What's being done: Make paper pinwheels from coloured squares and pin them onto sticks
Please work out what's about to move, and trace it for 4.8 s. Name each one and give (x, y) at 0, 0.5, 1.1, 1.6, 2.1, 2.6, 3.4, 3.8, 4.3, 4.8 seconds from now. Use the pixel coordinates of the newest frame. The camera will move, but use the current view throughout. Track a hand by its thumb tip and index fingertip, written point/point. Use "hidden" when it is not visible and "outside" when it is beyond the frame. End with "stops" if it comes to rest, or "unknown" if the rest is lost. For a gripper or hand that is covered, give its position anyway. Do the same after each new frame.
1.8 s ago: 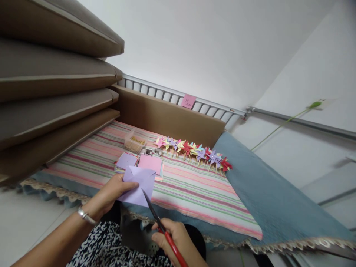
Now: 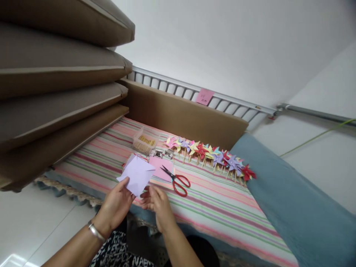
purple paper square (pinwheel): (137, 175) (145, 185) (147, 189) (148, 191) (151, 193) (151, 198) (154, 203) (152, 202) (148, 202) (153, 209)
left hand: (133, 177)/(139, 170) (145, 188)/(147, 184) (150, 191)/(149, 191) (151, 195)/(150, 192) (152, 197)/(152, 194) (154, 202)/(155, 196) (156, 206)/(157, 202) (157, 207)/(159, 197) (154, 207)/(154, 197) (155, 212)/(157, 201)
right hand: (151, 185)/(144, 190) (150, 198)/(148, 198) (151, 209)/(151, 198) (161, 219)/(152, 214) (154, 221)/(150, 224) (157, 214)/(155, 219) (161, 206)/(159, 211) (161, 206)/(158, 209) (159, 206)/(157, 208) (155, 213)/(160, 185)

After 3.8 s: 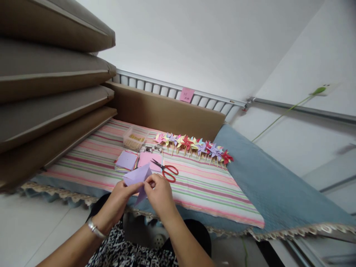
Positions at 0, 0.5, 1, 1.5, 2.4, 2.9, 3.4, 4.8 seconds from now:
purple paper square (pinwheel): (140, 180) (137, 181) (141, 186) (142, 185) (139, 185) (142, 188) (143, 191) (152, 193)
left hand: (143, 182)/(145, 176) (141, 183)/(142, 178) (143, 187)/(144, 181) (142, 186)/(144, 183) (139, 186)/(139, 184) (142, 191)/(142, 190) (144, 195)/(145, 194) (148, 194)/(150, 183)
right hand: (148, 183)/(145, 185) (146, 183)/(144, 185) (142, 188)/(147, 169) (145, 184)/(150, 171) (150, 199)/(144, 198) (146, 196)/(143, 198) (147, 195)/(145, 198) (151, 195)/(150, 177)

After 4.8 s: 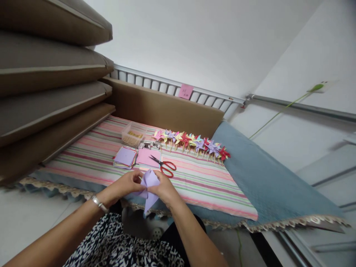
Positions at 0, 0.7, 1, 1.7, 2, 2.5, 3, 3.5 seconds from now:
purple paper square (pinwheel): (149, 187) (147, 182) (139, 181) (139, 181) (142, 181) (142, 183) (142, 185) (144, 187)
left hand: (145, 188)/(147, 177) (147, 181)/(148, 180) (140, 179)/(139, 180) (141, 180)/(139, 180) (143, 182)/(143, 182) (144, 185)/(144, 185) (146, 185)/(145, 186) (143, 188)/(145, 187)
right hand: (148, 189)/(148, 172) (147, 180)/(149, 171) (153, 187)/(154, 174) (152, 192)/(144, 191) (148, 186)/(146, 187) (147, 186)/(145, 188) (147, 187)/(146, 189) (152, 184)/(152, 174)

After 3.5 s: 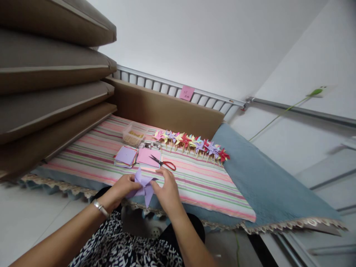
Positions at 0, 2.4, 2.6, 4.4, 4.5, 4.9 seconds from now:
purple paper square (pinwheel): (144, 185) (139, 182) (139, 181) (141, 159) (139, 158) (136, 159)
right hand: (152, 182)/(152, 173) (151, 193)/(145, 190) (150, 193)/(145, 189) (149, 171)/(146, 169) (147, 169)/(144, 167) (142, 165)/(141, 163)

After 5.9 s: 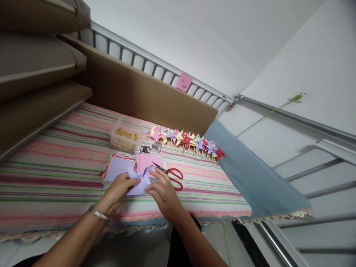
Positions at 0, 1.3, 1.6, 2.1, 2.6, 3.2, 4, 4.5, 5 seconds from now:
purple paper square (pinwheel): (140, 182) (140, 181) (140, 180) (139, 181) (139, 181) (139, 182) (140, 181) (138, 178) (123, 162)
left hand: (143, 179)/(143, 179) (142, 180)/(142, 178) (143, 179)/(142, 178) (142, 179)/(142, 178) (142, 179)/(143, 179) (143, 179)/(144, 177) (142, 180)/(142, 179) (142, 176)/(140, 176) (126, 160)/(125, 159)
right hand: (149, 190)/(145, 191) (145, 188)/(146, 188) (145, 184)/(145, 185) (146, 182)/(143, 184) (146, 181)/(143, 183) (147, 180)/(144, 182) (141, 183)/(142, 183) (140, 178)/(140, 179) (145, 151)/(147, 151)

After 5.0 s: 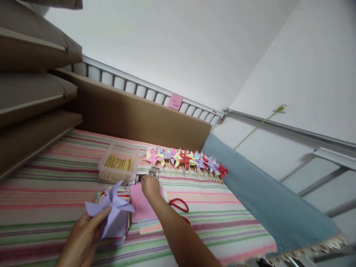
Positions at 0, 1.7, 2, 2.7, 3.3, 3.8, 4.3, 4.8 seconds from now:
purple paper square (pinwheel): (112, 208) hidden (118, 214) (119, 211) (126, 217) stops
small metal pin: hidden hidden hidden (146, 209) (126, 218) (126, 222) (128, 218) (127, 217)
right hand: (141, 182)/(143, 181) (149, 209)/(147, 208) (147, 208)/(148, 208) (148, 208)/(145, 209) (132, 219)/(127, 220) (130, 222)/(126, 225) (132, 219)/(128, 220) (133, 218)/(128, 220)

